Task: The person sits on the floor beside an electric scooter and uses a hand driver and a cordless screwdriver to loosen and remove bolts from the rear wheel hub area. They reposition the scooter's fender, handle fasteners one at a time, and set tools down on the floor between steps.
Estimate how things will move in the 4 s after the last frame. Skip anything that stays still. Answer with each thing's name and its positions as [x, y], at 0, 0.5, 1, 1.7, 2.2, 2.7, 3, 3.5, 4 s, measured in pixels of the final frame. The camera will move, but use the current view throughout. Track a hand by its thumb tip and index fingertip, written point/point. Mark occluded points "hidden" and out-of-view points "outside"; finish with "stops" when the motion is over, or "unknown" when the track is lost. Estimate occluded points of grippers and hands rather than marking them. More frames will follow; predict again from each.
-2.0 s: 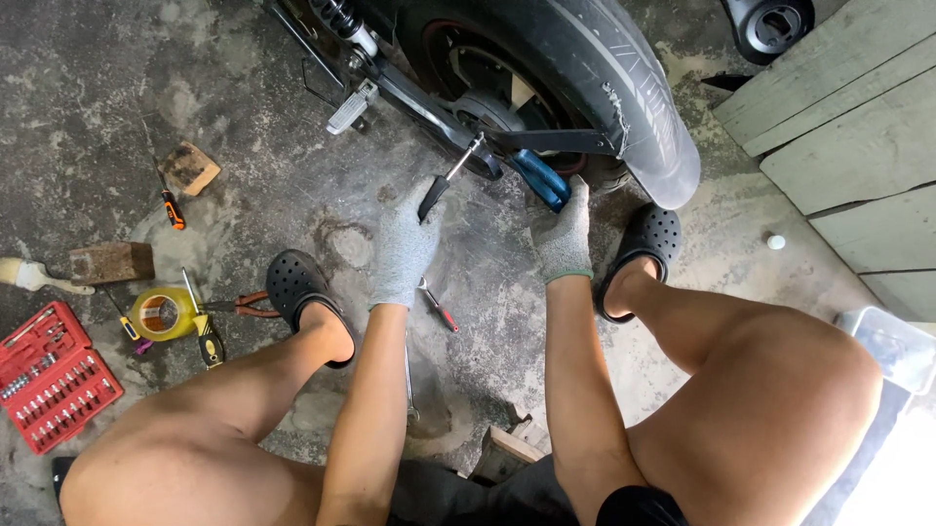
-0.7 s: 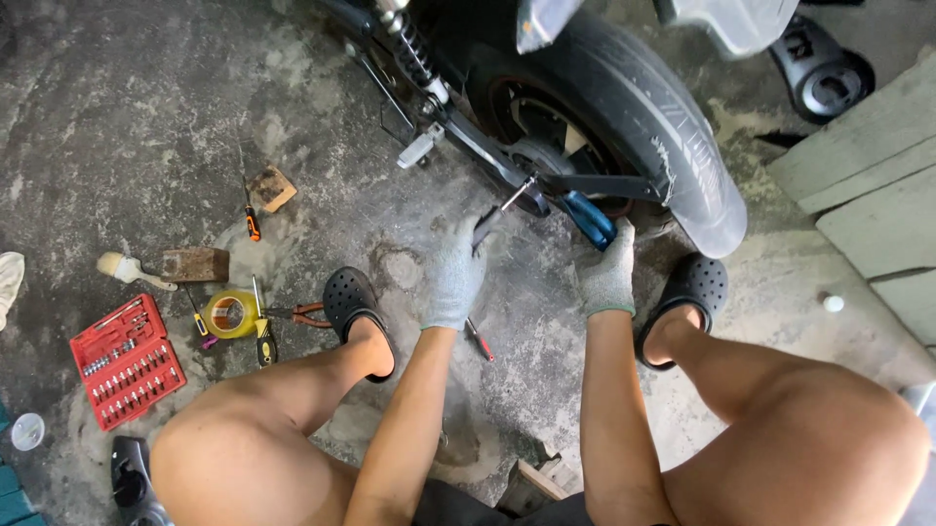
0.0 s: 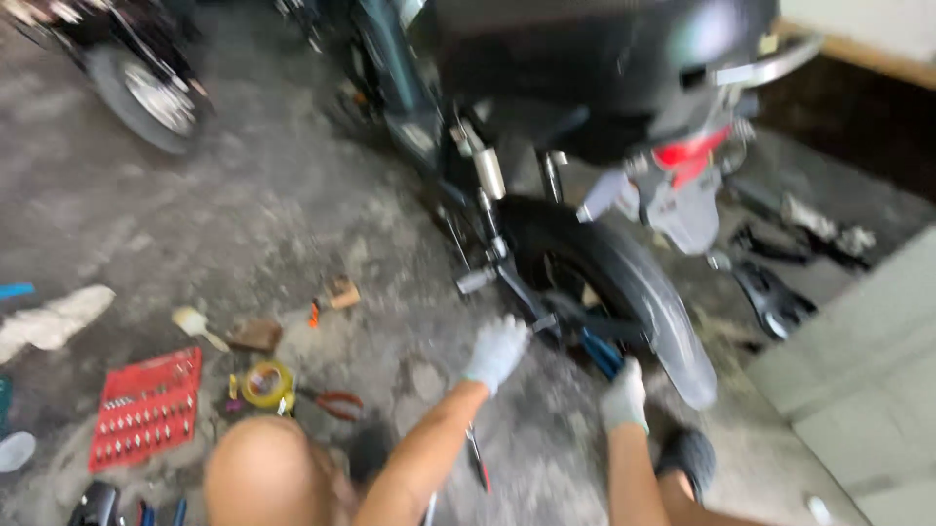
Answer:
black-handled ratchet driver: [526, 330] [528, 318] [535, 315] [540, 309] [537, 307] [532, 305] [528, 302] [535, 315] [559, 300]
left hand: [524, 335]/[518, 328] [518, 330]/[521, 312] [528, 336]/[523, 318] [522, 317]/[522, 322] [522, 318]/[517, 316] [514, 321]/[511, 307] [513, 316]/[503, 308] [510, 316]/[513, 330] [565, 309]/[550, 295]
right hand: [633, 352]/[617, 354] [630, 341]/[612, 331] [635, 344]/[617, 344] [632, 343]/[616, 345] [630, 342]/[612, 343] stops

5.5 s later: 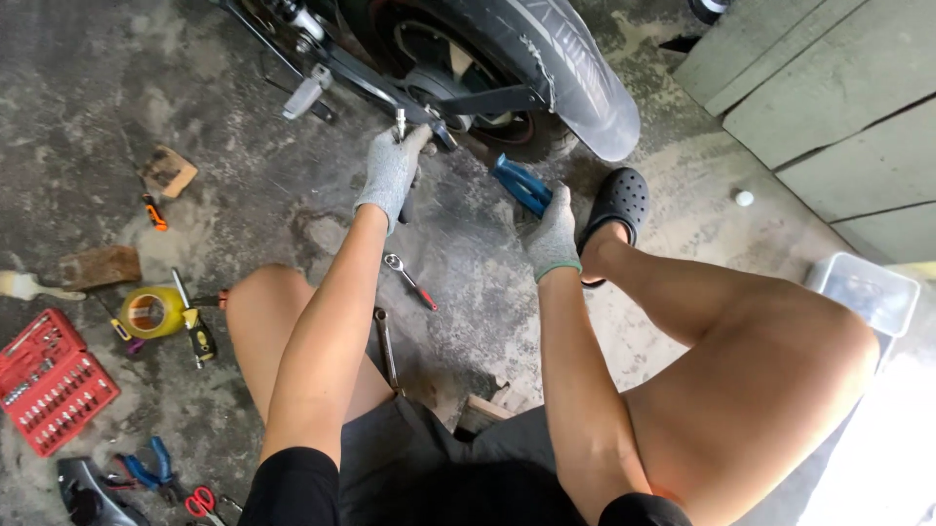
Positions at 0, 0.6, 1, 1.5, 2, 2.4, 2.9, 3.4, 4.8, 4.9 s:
black-handled ratchet driver: [405, 164] [414, 149] [423, 156] [405, 160] [406, 136] [410, 150] [409, 254] [395, 238] [405, 249] [406, 249]
blue-handled pliers: [515, 180] [513, 205] [521, 204] [521, 202] [520, 217] [518, 216] [494, 208] stops
small metal bolt: hidden hidden hidden hidden hidden hidden [423, 202] [412, 185] stops
left hand: [429, 128]/[431, 145] [423, 104]/[424, 111] [420, 107]/[423, 114] [409, 119]/[419, 136] [426, 107]/[426, 112] [419, 109]/[423, 128] [418, 209]/[431, 216] [401, 196]/[417, 203] [399, 196]/[415, 208] [399, 199]/[414, 213]
right hand: [561, 183]/[544, 188] [556, 205]/[544, 212] [562, 204]/[548, 210] [570, 202]/[553, 212] [570, 214]/[557, 222] [570, 215]/[554, 224] [547, 208]/[524, 219] [542, 198]/[525, 209] stops

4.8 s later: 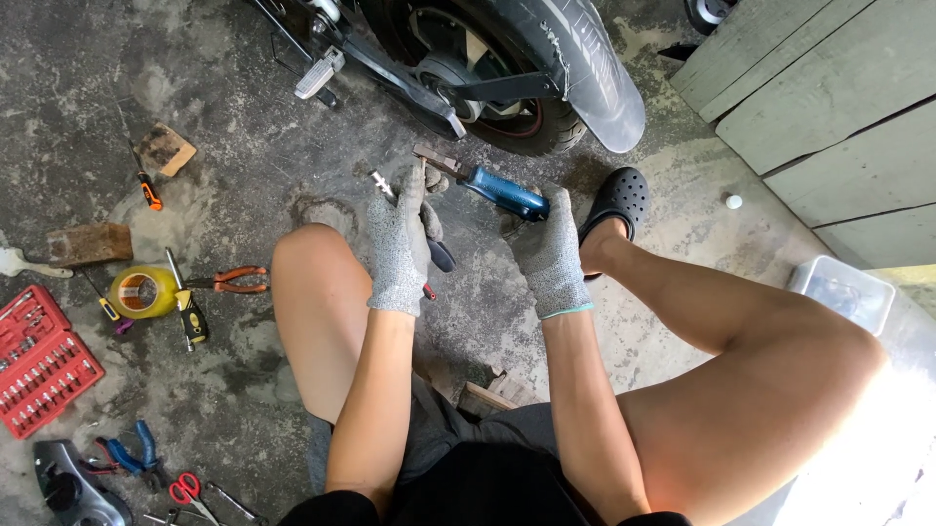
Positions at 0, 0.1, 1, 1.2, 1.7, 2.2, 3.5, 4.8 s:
black-handled ratchet driver: [418, 224] [419, 224] [410, 223] [421, 229] [391, 220] [338, 241] [430, 297] [457, 346]
blue-handled pliers: [496, 187] [496, 188] [500, 189] [502, 190] [492, 190] [441, 204] [415, 268] [471, 310]
small metal bolt: [423, 162] [423, 161] [428, 166] [426, 168] hidden hidden hidden [388, 213]
left hand: [415, 171]/[429, 183] [415, 173]/[428, 189] [420, 171]/[431, 181] [410, 172]/[436, 184] [412, 180]/[414, 186] [353, 207]/[368, 213] [432, 297]/[427, 281] [485, 330]/[483, 327]
right hand: [551, 186]/[533, 191] [552, 186]/[533, 191] [562, 189]/[537, 189] [555, 186]/[536, 191] [545, 180]/[529, 184] [480, 193]/[465, 190] [448, 284]/[426, 263] [537, 236]/[532, 240]

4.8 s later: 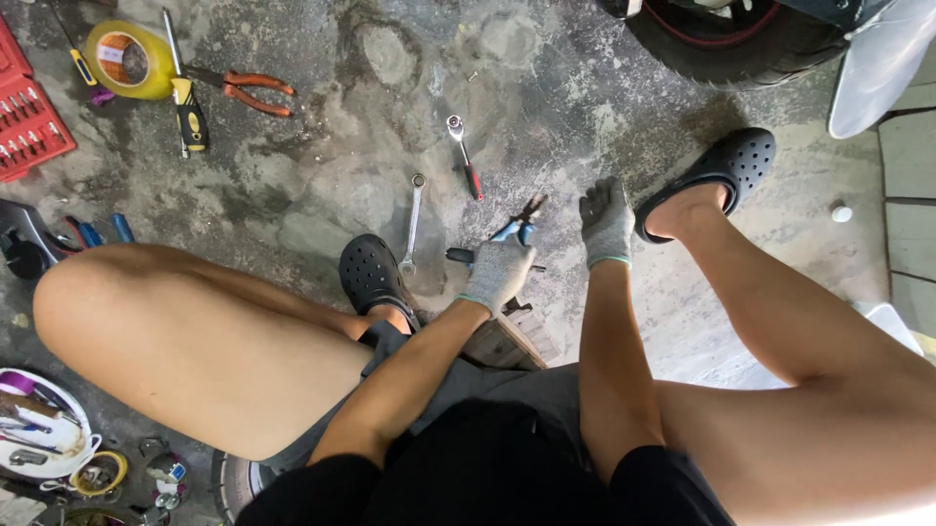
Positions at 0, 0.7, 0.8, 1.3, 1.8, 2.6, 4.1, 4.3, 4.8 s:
black-handled ratchet driver: [486, 260] [453, 269] [454, 272] [450, 233] [419, 234] [469, 196] [468, 98] [458, 112] [436, 185]
blue-handled pliers: [515, 229] [488, 231] [495, 230] [506, 219] [515, 231] [502, 245] stops
left hand: [523, 257]/[521, 252] [497, 263]/[490, 252] [493, 262]/[484, 254] [462, 220]/[457, 222] [431, 201]/[436, 205] [478, 201]/[474, 203] [497, 80]/[484, 75] [480, 75]/[464, 82] [435, 162]/[432, 160]
right hand: [619, 178]/[611, 179] [580, 179]/[574, 172] [574, 175]/[565, 172] [556, 217]/[554, 221] [513, 234]/[524, 241] [497, 198]/[496, 185] [509, 208]/[521, 210] [506, 206]/[518, 209] [504, 253]/[512, 252]

